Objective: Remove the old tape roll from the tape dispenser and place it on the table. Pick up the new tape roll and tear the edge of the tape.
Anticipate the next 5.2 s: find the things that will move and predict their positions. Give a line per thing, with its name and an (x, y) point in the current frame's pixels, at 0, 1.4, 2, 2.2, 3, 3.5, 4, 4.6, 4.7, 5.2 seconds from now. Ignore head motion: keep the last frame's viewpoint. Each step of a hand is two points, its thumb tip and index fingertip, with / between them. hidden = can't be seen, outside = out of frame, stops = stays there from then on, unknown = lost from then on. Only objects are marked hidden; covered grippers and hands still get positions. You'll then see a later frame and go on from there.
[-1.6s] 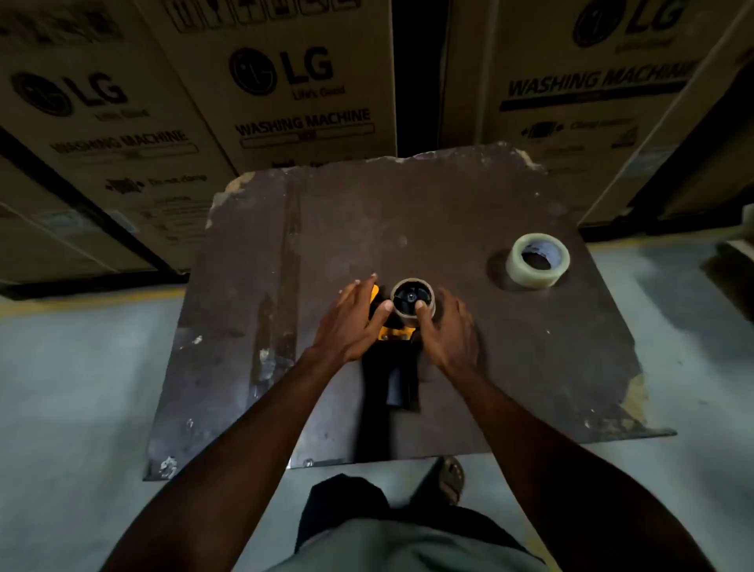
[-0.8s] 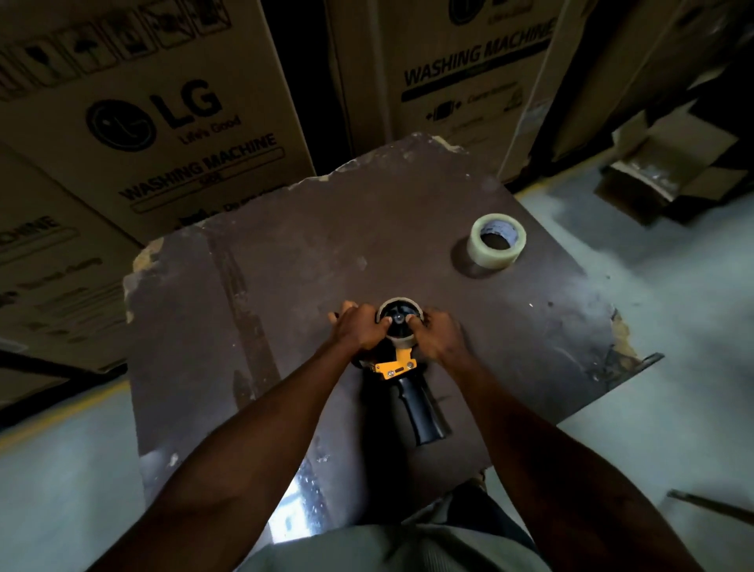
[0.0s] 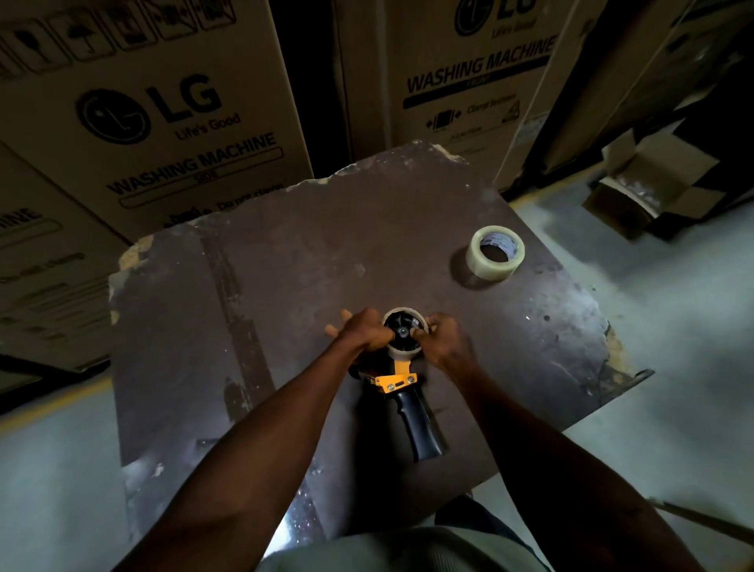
orange and black tape dispenser: (396, 381) (397, 381) (396, 383) (391, 380) (391, 380) (391, 380) (391, 380) (397, 381) (397, 381) (400, 341)
nearly empty tape roll: (404, 330) (403, 331) (403, 329) (403, 322) (516, 349) (585, 353) stops
left hand: (386, 335)/(381, 337) (400, 357)/(398, 312) (404, 354)/(401, 306) (403, 352)/(401, 302) (446, 362)/(430, 323) (503, 353)/(474, 316) (482, 353)/(454, 320) (370, 397)/(347, 372) (357, 400)/(338, 377) (361, 343)/(360, 366)
right hand: (414, 331)/(419, 333) (409, 361)/(406, 315) (407, 356)/(408, 312) (409, 353)/(411, 305) (506, 383)/(528, 340) (588, 372)/(604, 345) (562, 375)/(605, 347) (393, 409)/(398, 414) (389, 413)/(393, 420) (394, 380)/(401, 383)

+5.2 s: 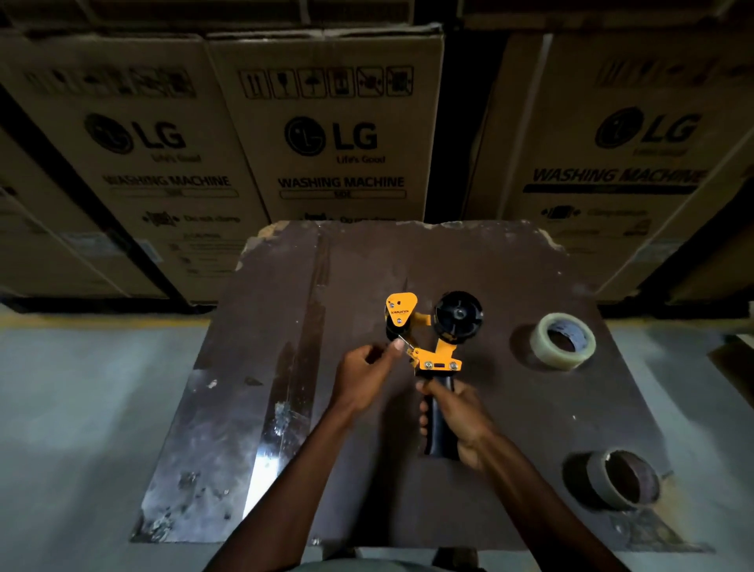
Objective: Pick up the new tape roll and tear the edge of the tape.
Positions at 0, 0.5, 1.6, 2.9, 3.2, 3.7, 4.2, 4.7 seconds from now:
orange and black tape dispenser: (436, 362) (457, 336) (432, 393) (427, 421) stops
full clear tape roll: (563, 341) (563, 341) (563, 341) (563, 341) (562, 335) (560, 335) (552, 361) (518, 394)
left hand: (401, 339)/(393, 365) (424, 311)/(429, 320) (404, 360)/(406, 353) (526, 345)/(516, 335) (552, 339)/(539, 325) (546, 328)/(542, 317) (580, 360)/(545, 312) (542, 385)/(519, 335)
right hand: (416, 388)/(421, 394) (437, 358)/(437, 366) (425, 418)/(424, 428) (559, 361)/(590, 338) (564, 349)/(591, 317) (558, 335)/(589, 309) (580, 325)/(550, 339) (554, 378)/(516, 374)

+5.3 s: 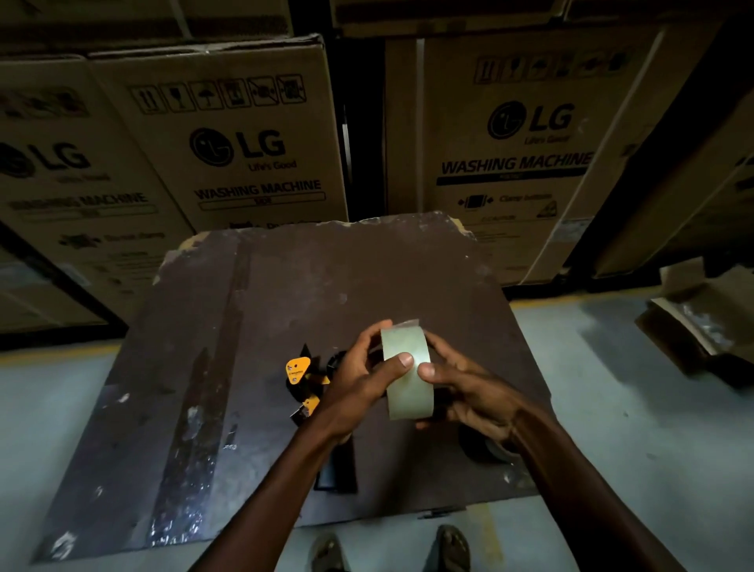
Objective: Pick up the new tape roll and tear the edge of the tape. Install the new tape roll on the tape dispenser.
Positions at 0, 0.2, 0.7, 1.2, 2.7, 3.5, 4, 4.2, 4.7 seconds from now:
full clear tape roll: (408, 372) (406, 368) (420, 362) (398, 347) (399, 298) (401, 295) (376, 318) (356, 330) (336, 356)
left hand: (410, 359)/(396, 322) (408, 353)/(395, 322) (420, 343)/(401, 320) (375, 330)/(368, 318) (353, 309)/(357, 308) (331, 303)/(340, 304) (319, 323)/(320, 323) (299, 348)/(303, 345) (293, 382)/(294, 384)
right hand: (414, 368)/(406, 331) (409, 366)/(401, 324) (422, 371)/(410, 309) (395, 359)/(392, 288) (385, 313)/(434, 242) (395, 304)/(418, 249) (370, 351)/(381, 263) (351, 368)/(370, 285) (325, 389)/(347, 321)

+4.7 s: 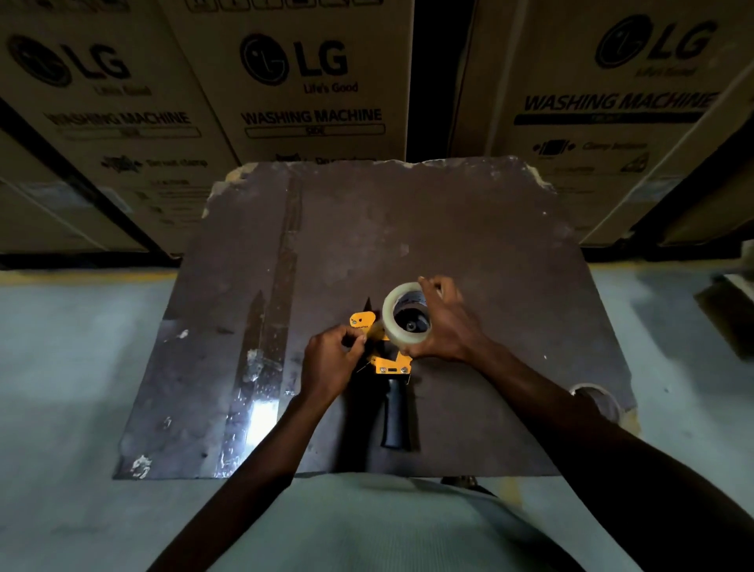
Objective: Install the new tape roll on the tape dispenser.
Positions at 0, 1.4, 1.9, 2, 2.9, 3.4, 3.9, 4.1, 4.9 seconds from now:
full clear tape roll: (410, 316) (407, 319) (412, 322) (413, 322) (412, 320) (412, 325) (411, 329) stops
left hand: (363, 339)/(364, 340) (394, 320)/(388, 292) (400, 325)/(392, 294) (401, 328)/(394, 293) (403, 337)/(394, 290) (402, 344)/(396, 296) (389, 332)/(393, 299) (387, 332)/(394, 297) (383, 333)/(384, 319)
right hand: (398, 350)/(421, 279) (401, 349)/(419, 282) (429, 320)/(424, 317) (429, 321)/(423, 318) (428, 320)/(420, 310) (427, 323)/(419, 319) (430, 325)/(426, 324) (426, 326)/(423, 323) (430, 333)/(429, 336)

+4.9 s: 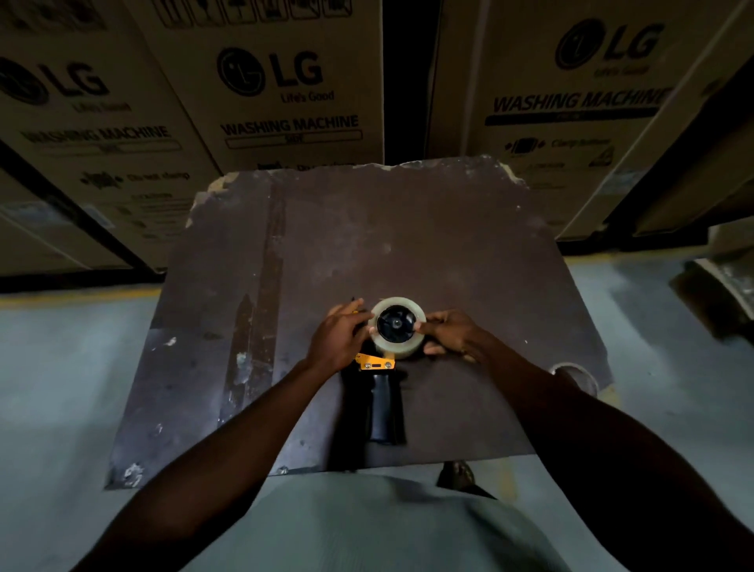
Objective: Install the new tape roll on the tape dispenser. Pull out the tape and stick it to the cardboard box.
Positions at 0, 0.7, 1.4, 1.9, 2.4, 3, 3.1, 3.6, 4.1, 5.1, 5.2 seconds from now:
orange and black tape dispenser: (377, 362) (377, 362) (379, 365) (381, 362) (382, 362) (389, 360) (392, 363) (392, 364) (397, 370) (405, 372) (406, 369)
left hand: (370, 328)/(371, 315) (375, 351)/(372, 345) (367, 344)/(370, 342) (364, 344)/(367, 341) (363, 349)/(361, 352) (344, 359)/(344, 363) (343, 361)/(344, 364) (327, 369)/(325, 375) (314, 353)/(310, 360) (341, 341)/(344, 338) (338, 337)/(343, 337)
right hand: (416, 326)/(416, 329) (416, 330)/(422, 337) (373, 392)/(387, 401) (376, 392)/(379, 392) (376, 391)/(380, 392) (387, 387)/(383, 392) (390, 388)/(387, 393) (389, 389)/(392, 389) (396, 397)/(400, 397) (403, 401)/(408, 400) (406, 398)/(410, 398)

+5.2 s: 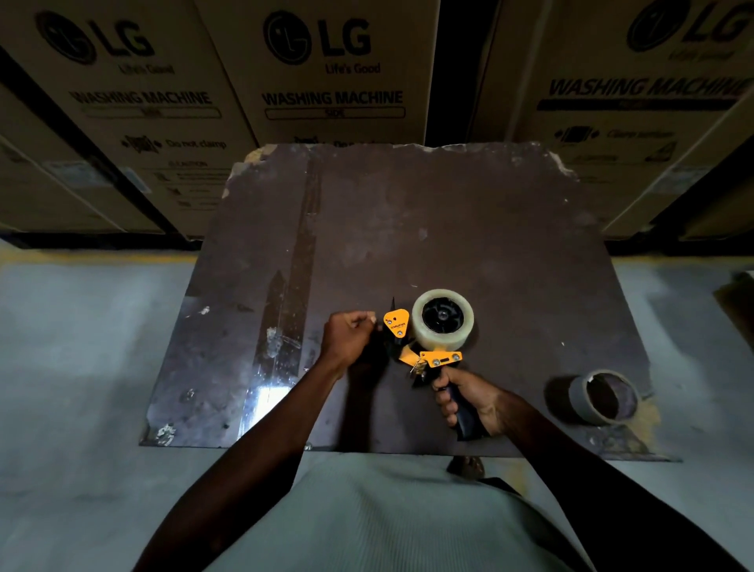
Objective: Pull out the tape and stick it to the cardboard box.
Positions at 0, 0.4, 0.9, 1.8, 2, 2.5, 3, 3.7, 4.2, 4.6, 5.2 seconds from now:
orange and black tape dispenser: (437, 359) (439, 351) (440, 350) (429, 350) (430, 350) (440, 353) (444, 369) (461, 391) (457, 396) (459, 392) (463, 427)
full clear tape roll: (442, 318) (443, 310) (445, 307) (445, 307) (445, 307) (445, 310) (455, 321) (460, 347) (458, 352) (456, 351) (460, 382)
left hand: (370, 320)/(375, 320) (396, 313)/(393, 332) (399, 324)/(392, 326) (398, 323)/(395, 330) (398, 323)/(396, 328) (398, 322)/(394, 328) (396, 317)/(397, 326) (429, 332)/(426, 334) (427, 334)/(426, 327) (425, 323)/(424, 323) (443, 324)/(420, 330)
right hand: (436, 388)/(441, 388) (441, 379)/(444, 381) (443, 356)/(454, 349) (409, 346)/(413, 345) (412, 347)/(418, 343) (444, 383)/(451, 393) (441, 404)/(445, 409) (452, 421)/(470, 416) (442, 418)/(443, 422) (447, 414)/(450, 421) (456, 451)/(455, 455)

